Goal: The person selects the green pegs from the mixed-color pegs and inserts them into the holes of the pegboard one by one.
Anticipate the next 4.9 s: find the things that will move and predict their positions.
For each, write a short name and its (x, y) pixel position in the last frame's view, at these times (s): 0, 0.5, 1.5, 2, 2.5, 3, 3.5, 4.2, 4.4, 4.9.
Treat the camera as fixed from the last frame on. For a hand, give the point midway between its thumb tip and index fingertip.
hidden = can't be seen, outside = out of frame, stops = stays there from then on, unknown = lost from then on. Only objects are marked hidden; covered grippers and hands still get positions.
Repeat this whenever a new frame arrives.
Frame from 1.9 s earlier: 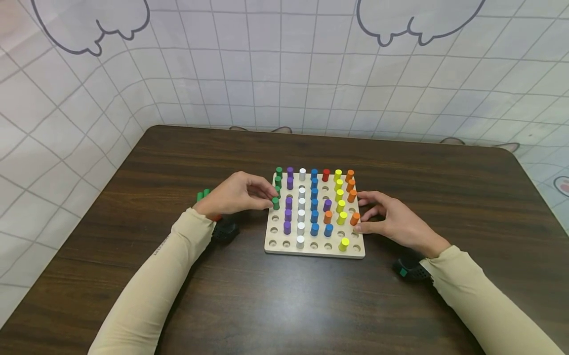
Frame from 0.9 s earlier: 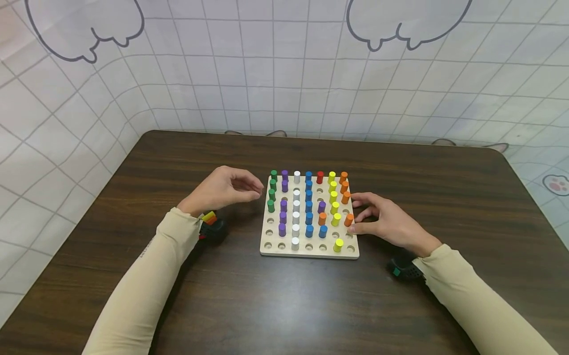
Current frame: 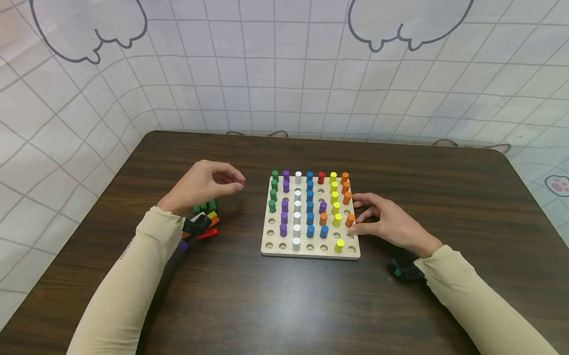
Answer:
green peg: (197, 209) (197, 209) (197, 209) (197, 209) (197, 209) (195, 204) (195, 202) (196, 201) (196, 201) (195, 193)
left hand: (243, 186) (228, 186) (212, 190) (201, 192) (202, 197) (203, 199) (203, 201) (202, 204) (202, 203) (200, 197)

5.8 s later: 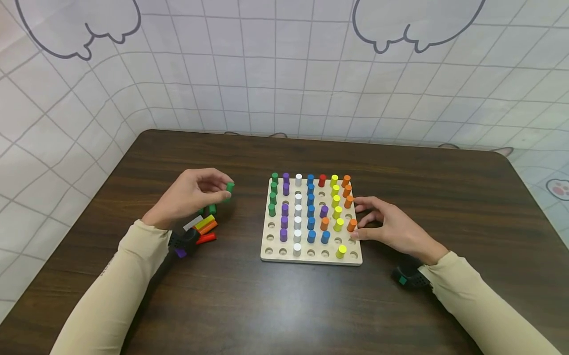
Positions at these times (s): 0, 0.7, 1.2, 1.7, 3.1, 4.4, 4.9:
green peg: (229, 189) (254, 203) (267, 216) (270, 220) stops
left hand: (232, 191) (256, 203) (265, 215) (268, 219) (270, 221) (223, 184) (209, 186)

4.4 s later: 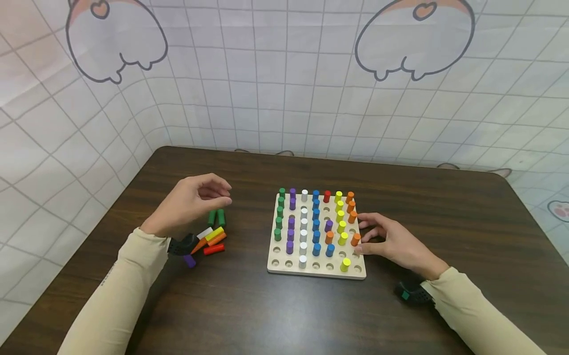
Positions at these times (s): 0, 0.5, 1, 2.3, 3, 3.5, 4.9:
green peg: (212, 216) (212, 216) (212, 216) (212, 212) (211, 209) (217, 205) (254, 214)
left hand: (233, 197) (220, 199) (216, 206) (215, 212) (216, 208) (221, 205) (255, 214)

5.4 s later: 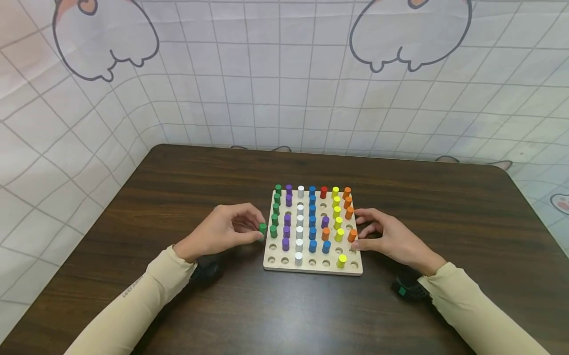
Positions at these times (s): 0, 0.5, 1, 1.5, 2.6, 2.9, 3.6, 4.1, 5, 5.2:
green peg: (263, 231) (270, 240) stops
left hand: (263, 230) (269, 238) (270, 241) (269, 241) (222, 200) (219, 204) (220, 212) (222, 213) (222, 208) (223, 207)

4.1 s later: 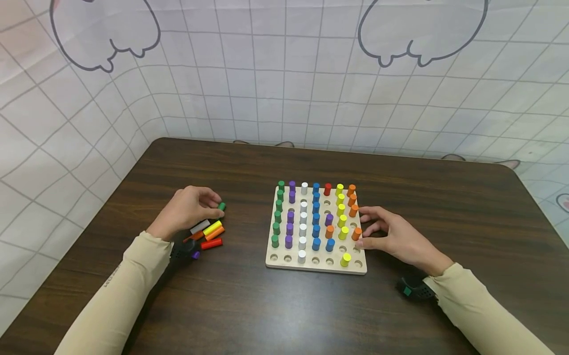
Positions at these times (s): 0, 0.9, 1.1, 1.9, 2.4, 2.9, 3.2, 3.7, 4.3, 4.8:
green peg: (221, 208) (223, 204) (224, 202) (231, 204) (237, 209) (247, 213) (253, 217) (262, 227) (268, 241) (272, 252)
left hand: (224, 209) (224, 204) (225, 203) (232, 204) (239, 208) (249, 213) (255, 217) (262, 226) (268, 238) (270, 249)

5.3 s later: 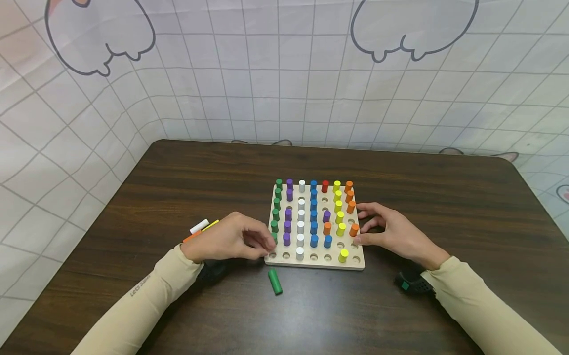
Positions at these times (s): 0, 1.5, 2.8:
green peg: (276, 282) (258, 296) hidden
left hand: (269, 250) (264, 295) unknown

